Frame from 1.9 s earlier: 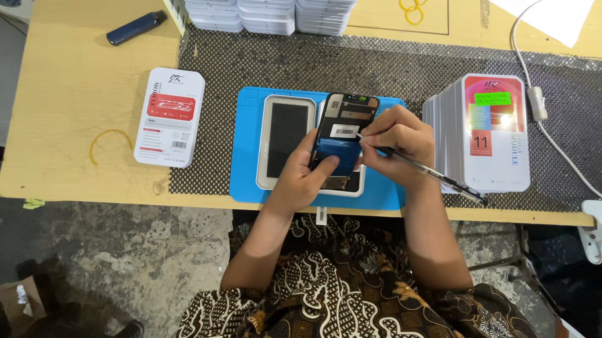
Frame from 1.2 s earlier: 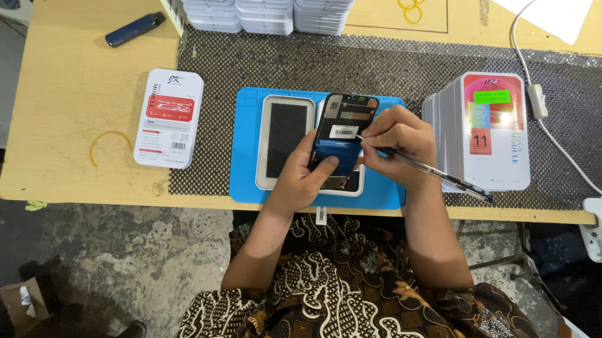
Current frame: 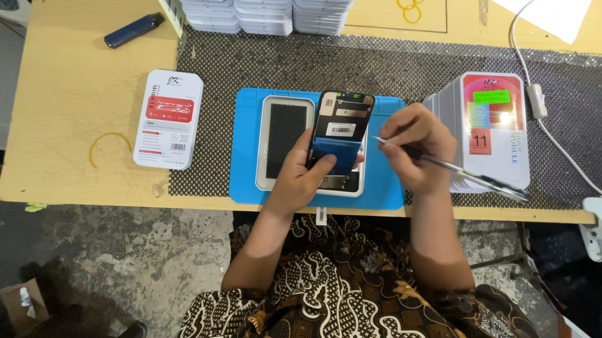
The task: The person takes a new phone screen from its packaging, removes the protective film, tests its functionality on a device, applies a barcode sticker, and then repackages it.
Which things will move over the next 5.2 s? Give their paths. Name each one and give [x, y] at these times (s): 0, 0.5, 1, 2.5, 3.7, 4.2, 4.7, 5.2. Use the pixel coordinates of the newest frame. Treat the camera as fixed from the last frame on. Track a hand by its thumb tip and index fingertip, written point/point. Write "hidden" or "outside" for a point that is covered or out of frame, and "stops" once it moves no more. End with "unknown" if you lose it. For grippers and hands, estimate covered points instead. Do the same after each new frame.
black ballpoint pen: [451, 169] [398, 153] [390, 141] [416, 153] stops
phone screen with barcode sticker: [339, 139] [327, 145] [320, 157] [314, 151] [314, 147] [305, 142] [331, 139] [340, 148]
left hand: [339, 165]/[346, 135] [328, 155]/[335, 130] [333, 159]/[338, 133] [326, 169]/[329, 128] [324, 161]/[327, 120] [323, 162]/[315, 108] [319, 155]/[320, 122] [322, 161]/[332, 131]
right hand: [383, 145]/[394, 151] [368, 184]/[383, 154] [380, 168]/[393, 131] [353, 185]/[369, 154] [350, 183]/[358, 143] [319, 178]/[331, 149] [362, 176]/[364, 153] [356, 185]/[373, 150]

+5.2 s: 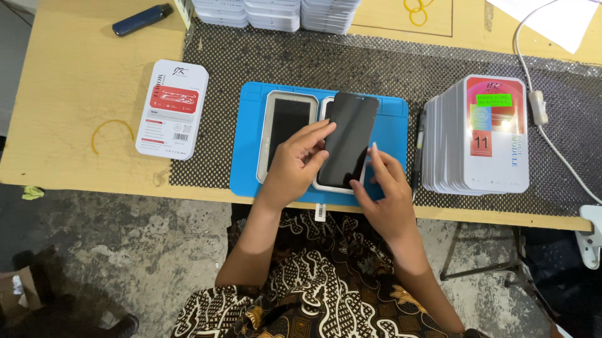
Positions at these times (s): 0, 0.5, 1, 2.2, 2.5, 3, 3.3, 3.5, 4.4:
phone screen with barcode sticker: [348, 140] [346, 139] [345, 144] [348, 153] [348, 153] [348, 153] hidden hidden hidden
red and white tin lid: [287, 137] [287, 137] [287, 137] [287, 137] [291, 137] [338, 138] [343, 145] stops
left hand: [325, 158]/[336, 129] [325, 160]/[340, 145] [329, 164]/[336, 151] [306, 166]/[296, 129] [295, 167]/[277, 125] [343, 201]/[339, 144] [341, 198]/[353, 157] [335, 198]/[351, 159] [330, 195]/[344, 170]
right hand: [357, 184]/[376, 150] [343, 195]/[356, 164] [343, 195]/[354, 168] [343, 197]/[349, 163] [338, 197]/[357, 153] [341, 198]/[370, 151] [343, 199]/[363, 156] [343, 200]/[361, 161] [354, 197]/[362, 172]

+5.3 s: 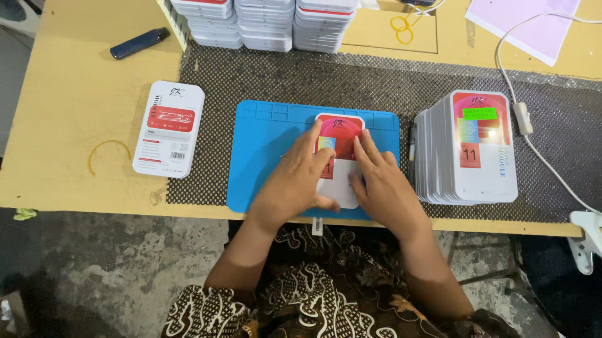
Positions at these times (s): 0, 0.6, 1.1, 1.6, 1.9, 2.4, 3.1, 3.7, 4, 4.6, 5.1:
red and white tin lid: [338, 161] [337, 162] [337, 161] [337, 162] [345, 153] [457, 151] [487, 151] stops
white tin base: [338, 162] [335, 163] [337, 163] [337, 165] [345, 157] [466, 155] [495, 152] hidden hidden hidden hidden
white tin base with printed back: [168, 129] [168, 129] [168, 129] [168, 129] [168, 129] [168, 129] [168, 129] [168, 129] [168, 129] [170, 135] [323, 144]
left hand: [337, 217]/[333, 162] [337, 217]/[328, 161] [330, 209]/[324, 168] [330, 210]/[322, 177] [333, 208]/[329, 175] [423, 224]/[431, 185] [462, 211]/[472, 183] [438, 236]/[449, 194] [287, 181]/[287, 154] [198, 175]/[160, 152] [302, 180]/[328, 161]
right hand: [352, 180]/[354, 143] [355, 181]/[359, 141] [345, 200]/[359, 169] [336, 212]/[359, 174] [345, 210]/[366, 172] [443, 224]/[476, 202] [487, 212]/[518, 188] [508, 242]/[532, 228] unknown

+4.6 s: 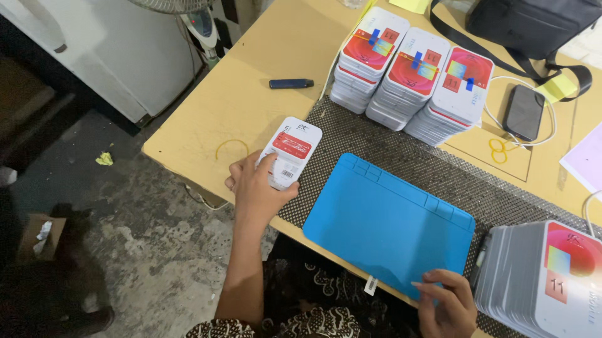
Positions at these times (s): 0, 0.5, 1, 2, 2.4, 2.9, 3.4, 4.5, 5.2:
white tin base with printed back: [288, 154] [410, 213] [408, 226] [407, 229] [405, 229] [399, 226] [395, 224] [397, 224] [403, 226]
red and white tin lid: hidden [425, 219] [419, 226] [432, 226] [464, 246] [453, 250] stops
phone screen with blue backing film: hidden hidden hidden [420, 229] [420, 229] [420, 229] [420, 229] [404, 224] [432, 223]
left hand: [297, 192]/[279, 163] [387, 235]/[409, 229] [395, 243]/[396, 218] [383, 269]/[395, 213] [382, 265]/[390, 240] [374, 260]/[366, 259] [372, 261]/[363, 260] [371, 257]/[384, 215] [390, 256]/[386, 200]
right hand: [428, 290]/[418, 289] [391, 285]/[430, 244] [388, 268]/[398, 242] [405, 268]/[418, 248] [435, 284]/[453, 270] [425, 296]/[433, 274] [423, 298]/[428, 271] [421, 207]/[422, 206] [442, 211]/[457, 188]

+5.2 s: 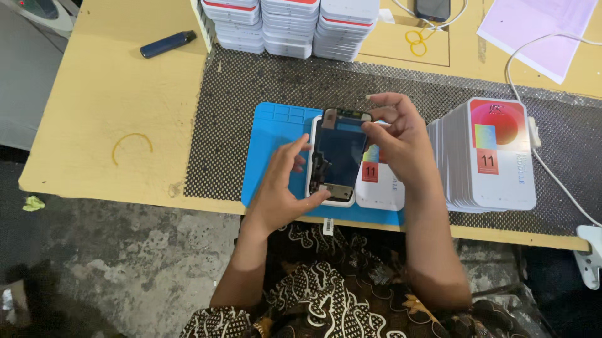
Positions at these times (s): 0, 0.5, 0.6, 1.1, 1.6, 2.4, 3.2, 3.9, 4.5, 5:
phone screen with blue backing film: [339, 155] [386, 112] [395, 116] [387, 136] [389, 138] [392, 134] [391, 127] [402, 128] stops
left hand: [328, 198]/[307, 142] [361, 160]/[360, 118] [367, 164]/[369, 124] [363, 172]/[364, 153] [361, 173]/[365, 158] [382, 176]/[367, 136] [354, 157]/[346, 123] [354, 161]/[349, 126] [353, 162]/[348, 126] [346, 163]/[348, 128]
right hand: [368, 131]/[376, 102] [392, 152]/[400, 113] [391, 156]/[405, 123] [389, 176]/[404, 143] [390, 180]/[405, 148] [384, 176]/[395, 150] [375, 161]/[424, 115] [376, 156]/[438, 113] [373, 157]/[433, 115] [375, 155]/[432, 113]

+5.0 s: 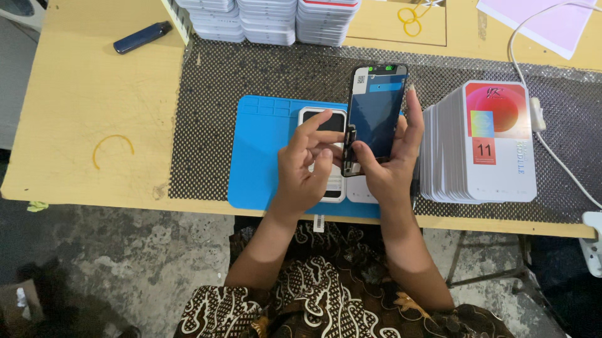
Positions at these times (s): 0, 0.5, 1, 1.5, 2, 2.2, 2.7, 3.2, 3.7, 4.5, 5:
phone screen with blue backing film: [374, 120] [374, 121] [373, 121] [373, 121] [357, 113] [347, 107] [353, 104] [357, 103] [360, 103] [363, 106] [353, 117]
left hand: [328, 155]/[329, 118] [346, 156]/[331, 116] [341, 155]/[329, 118] [341, 153]/[331, 118] [339, 152]/[333, 114] [323, 143]/[321, 104] [342, 175]/[324, 109] [329, 168]/[327, 109] [325, 168]/[326, 113] [328, 156]/[332, 115] [314, 149]/[335, 123]
right hand: [362, 145]/[422, 97] [358, 147]/[416, 101] [356, 147]/[414, 100] [355, 146]/[416, 99] [370, 151]/[405, 101] [351, 167]/[370, 108] [348, 168]/[374, 109] [358, 177]/[372, 112] [374, 171]/[377, 115] [377, 169]/[373, 123] [367, 162]/[358, 128]

